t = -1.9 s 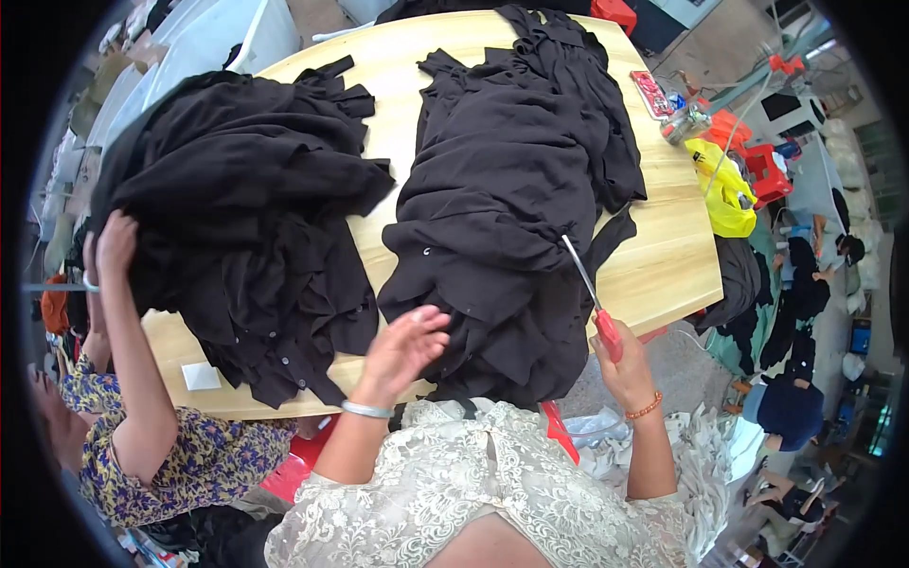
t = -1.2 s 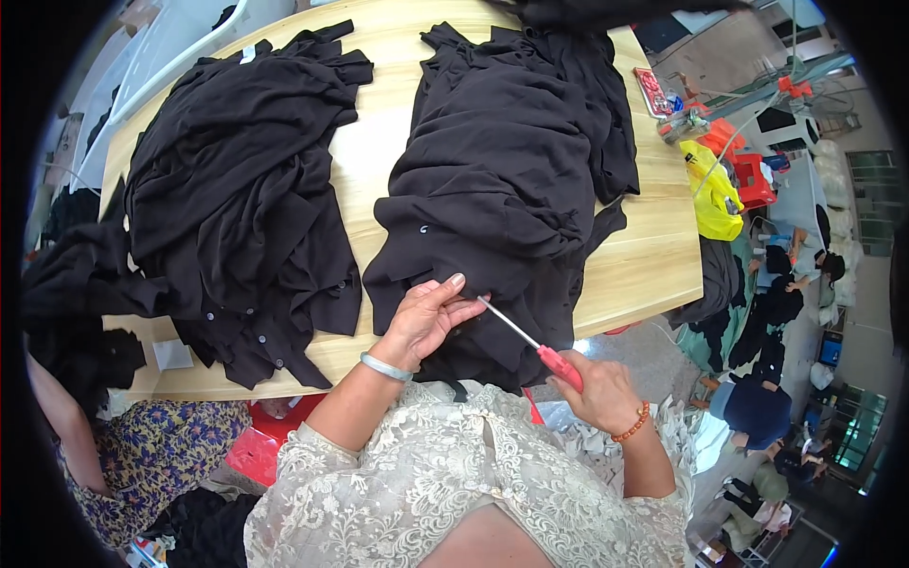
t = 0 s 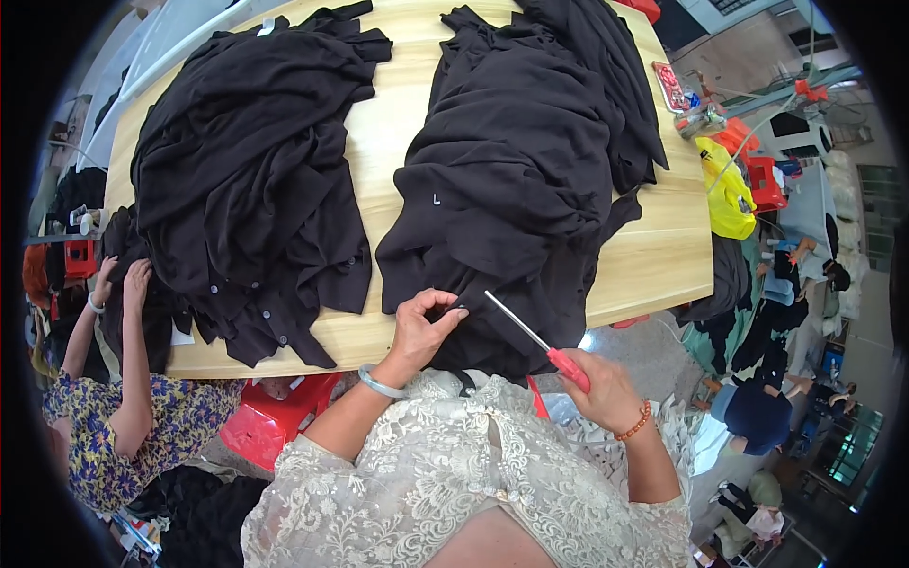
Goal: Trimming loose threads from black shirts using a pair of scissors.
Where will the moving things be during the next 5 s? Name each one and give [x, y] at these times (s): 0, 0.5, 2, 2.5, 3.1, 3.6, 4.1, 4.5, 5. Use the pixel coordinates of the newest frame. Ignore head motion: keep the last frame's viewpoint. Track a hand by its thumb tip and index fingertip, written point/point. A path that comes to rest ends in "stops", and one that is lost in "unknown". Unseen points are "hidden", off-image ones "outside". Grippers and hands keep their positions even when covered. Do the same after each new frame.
red-handled thread scissors: [545, 348] [533, 363] [532, 319] [589, 291] [573, 231] [611, 204] [546, 265] [530, 286] [504, 291]
black button-up shirt: [508, 170] [506, 171] [217, 68] [224, 135] stops
black button-up shirt: hidden hidden [504, 159] [504, 159] [510, 140] [495, 149] [486, 153] stops
left hand: [463, 311]/[458, 306] [452, 316]/[452, 309] [63, 202]/[58, 193] [492, 258]/[510, 227] [419, 154]/[461, 143] [391, 198]/[403, 181] [401, 236]/[426, 242] [420, 220]/[424, 222] [413, 231]/[419, 232]
right hand: [562, 376]/[566, 351] [555, 398]/[560, 378] [547, 353]/[550, 332] [588, 328]/[590, 306] [536, 287]/[561, 261] [594, 244]/[598, 232] [552, 300]/[558, 285] [540, 319]/[546, 302] [523, 328]/[538, 315]

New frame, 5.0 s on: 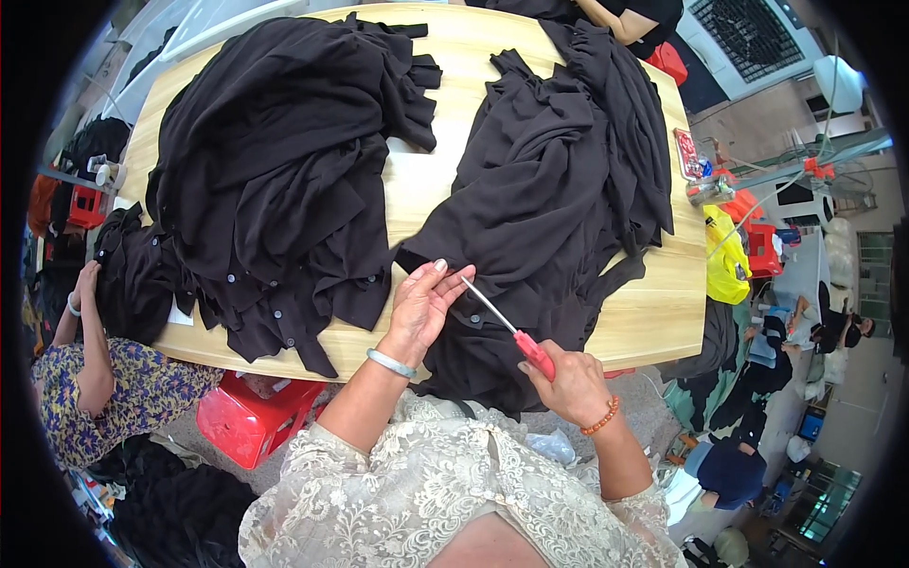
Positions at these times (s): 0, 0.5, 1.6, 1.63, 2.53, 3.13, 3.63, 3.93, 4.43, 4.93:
red-handled thread scissors: [514, 331] [542, 340] [553, 396] [554, 397] [525, 363] [576, 348] [598, 337] [600, 347] [582, 340] [570, 351]
black button-up shirt: [517, 199] [516, 208] [520, 223] [523, 222] [553, 218] [409, 48] [289, 117] stops
black button-up shirt: hidden hidden hidden hidden hidden [537, 250] [537, 250] [537, 250] [483, 234] [459, 223]
left hand: [439, 262]/[444, 264] [468, 309]/[463, 296] [487, 323]/[492, 303] [488, 321]/[494, 301] [465, 290]/[464, 292] outside [314, 198]/[294, 164] [536, 344]/[548, 329] [382, 284]/[374, 261] [408, 285]/[429, 294]
right hand: [527, 366]/[542, 356] [546, 373]/[554, 358] [559, 421]/[567, 403] [557, 424]/[566, 407] [534, 399]/[541, 385] [570, 381]/[579, 366] [592, 360]/[599, 361] [590, 366]/[591, 377] [574, 363]/[579, 372] [565, 371]/[574, 376]

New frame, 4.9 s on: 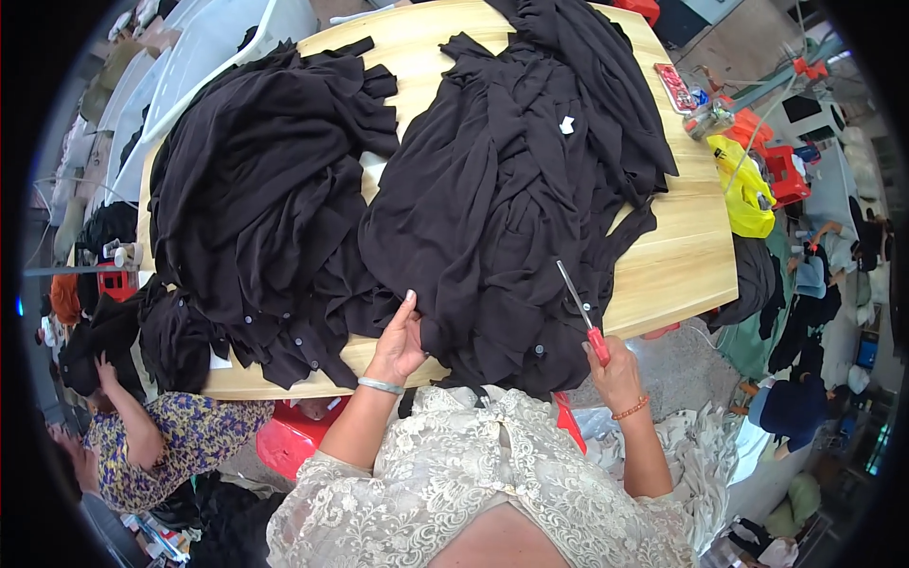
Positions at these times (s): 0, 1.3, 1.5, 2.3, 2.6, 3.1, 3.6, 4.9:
red-handled thread scissors: [588, 324] [579, 334] [557, 353] [546, 367] [597, 330] [585, 345] [570, 361] [595, 269]
black button-up shirt: [447, 220] [459, 218] [453, 218] [466, 213] [474, 205] [472, 212] [480, 212] [217, 85]
left hand: [410, 291]/[437, 295] [447, 297]/[460, 280] [439, 306]/[441, 277] [468, 294]/[474, 273] [497, 300]/[474, 258] [489, 323]/[482, 321] [497, 328]/[493, 322] [63, 204]/[52, 192]
right hand: [586, 346]/[597, 349] [584, 363]/[598, 353] [569, 376]/[578, 358] [560, 400]/[572, 385] [601, 361]/[607, 345] [604, 370]/[606, 354] [598, 385]/[603, 369] [602, 303]/[599, 283]

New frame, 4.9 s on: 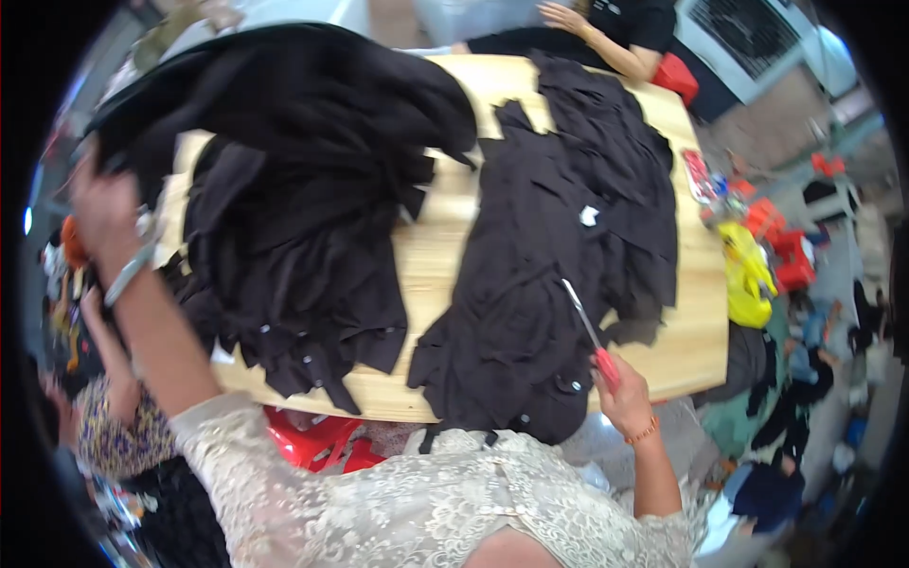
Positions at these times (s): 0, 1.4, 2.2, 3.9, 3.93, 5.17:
red-handled thread scissors: [595, 344] [582, 377] [578, 392] [551, 380] [550, 376] [598, 326]
black button-up shirt: [284, 92] [293, 209] [293, 209] [293, 209] [293, 209] hidden
black button-up shirt: [511, 284] [508, 294] [502, 302] [501, 299] [501, 299] [292, 110]
left hand: [113, 157]/[103, 140] [487, 348]/[483, 335] [509, 368]/[507, 355] [463, 335]/[465, 343] [462, 336]/[463, 345] [138, 109]/[139, 104]
right hand: [596, 374]/[597, 356] [591, 403]/[593, 388] [591, 417]/[592, 401] [569, 407]/[572, 392] [568, 406]/[573, 393] [590, 359]/[591, 345]

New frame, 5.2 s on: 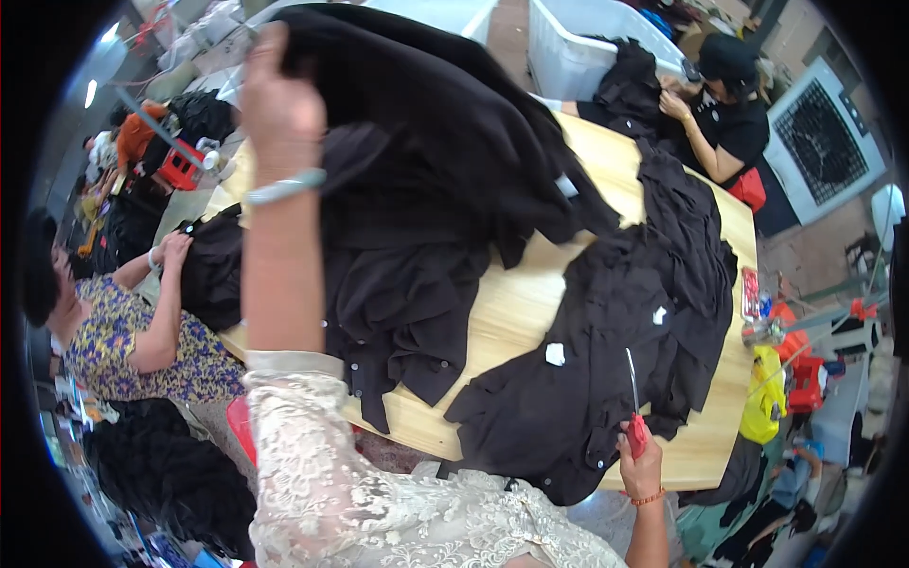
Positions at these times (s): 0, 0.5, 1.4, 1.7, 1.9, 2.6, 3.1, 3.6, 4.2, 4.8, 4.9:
red-handled thread scissors: [635, 410] [622, 412] [614, 442] [638, 405] [650, 383] [682, 284] [680, 361] [620, 422] [610, 428] [596, 435] [609, 432]
black button-up shirt: [426, 121] [405, 225] stops
black button-up shirt: [561, 376] [561, 376] [542, 375] [560, 386] [562, 400] [578, 371] [599, 363] stops
left hand: [268, 42]/[269, 37] [439, 340]/[441, 324] [475, 431]/[464, 417] [564, 465]/[560, 458] [560, 506]/[563, 493] [466, 419]/[465, 410] [541, 429]/[545, 423] [527, 398]/[537, 395] [540, 375]/[549, 376] [534, 381]/[546, 387] [542, 397]/[557, 398]
right hand: [620, 437]/[624, 425] [614, 438]/[620, 426] [612, 465]/[616, 452] [627, 433]/[631, 421] [632, 415]/[643, 400] [662, 334]/[670, 313] [666, 389]/[676, 377] [620, 448]/[628, 429] [612, 453]/[619, 432] [602, 463]/[612, 451] [610, 461]/[618, 448]

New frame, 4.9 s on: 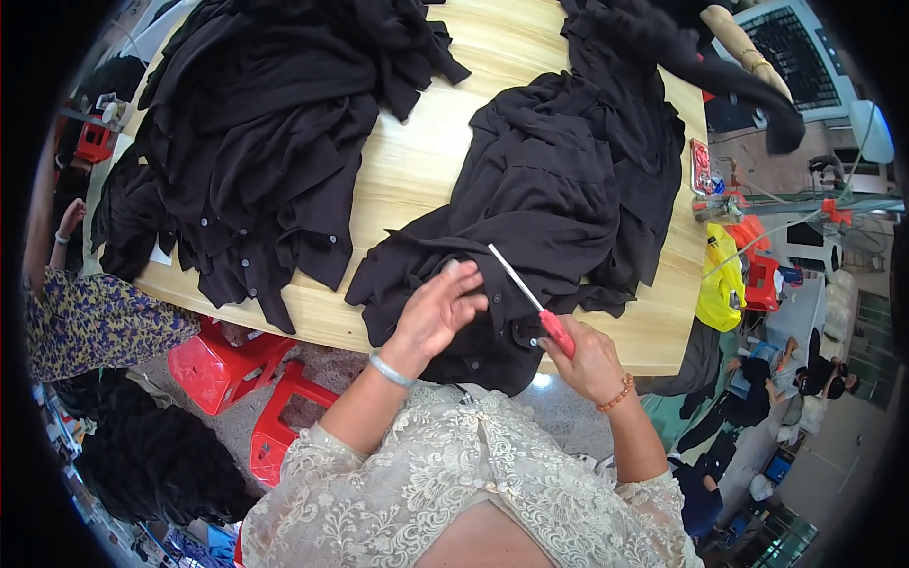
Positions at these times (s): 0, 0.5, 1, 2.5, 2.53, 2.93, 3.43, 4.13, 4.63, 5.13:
red-handled thread scissors: [540, 308] [555, 360] [539, 362] [485, 250] [473, 235] [526, 257] [543, 311] [529, 372] [542, 343] [532, 350]
black button-up shirt: [518, 224] [521, 232] [514, 211] [288, 41] stops
black button-up shirt: hidden hidden hidden [516, 230] [517, 225] [493, 243] [491, 253] [493, 253] stops
left hand: [452, 267]/[472, 268] [497, 302]/[487, 315] [491, 301]/[480, 314] [480, 279]/[491, 233] [508, 304]/[523, 255] [563, 404]/[581, 374] [464, 343]/[460, 343] [466, 333]/[456, 337] [432, 296]/[459, 320] [421, 289]/[417, 253]
right hand: [544, 344]/[554, 327] [564, 389]/[575, 376] [556, 396]/[566, 380] [504, 264]/[514, 254] [498, 264]/[507, 257] [541, 297]/[548, 269] [549, 342]/[555, 317] [546, 405]/[547, 385] [553, 372]/[555, 350] [547, 377]/[546, 352]

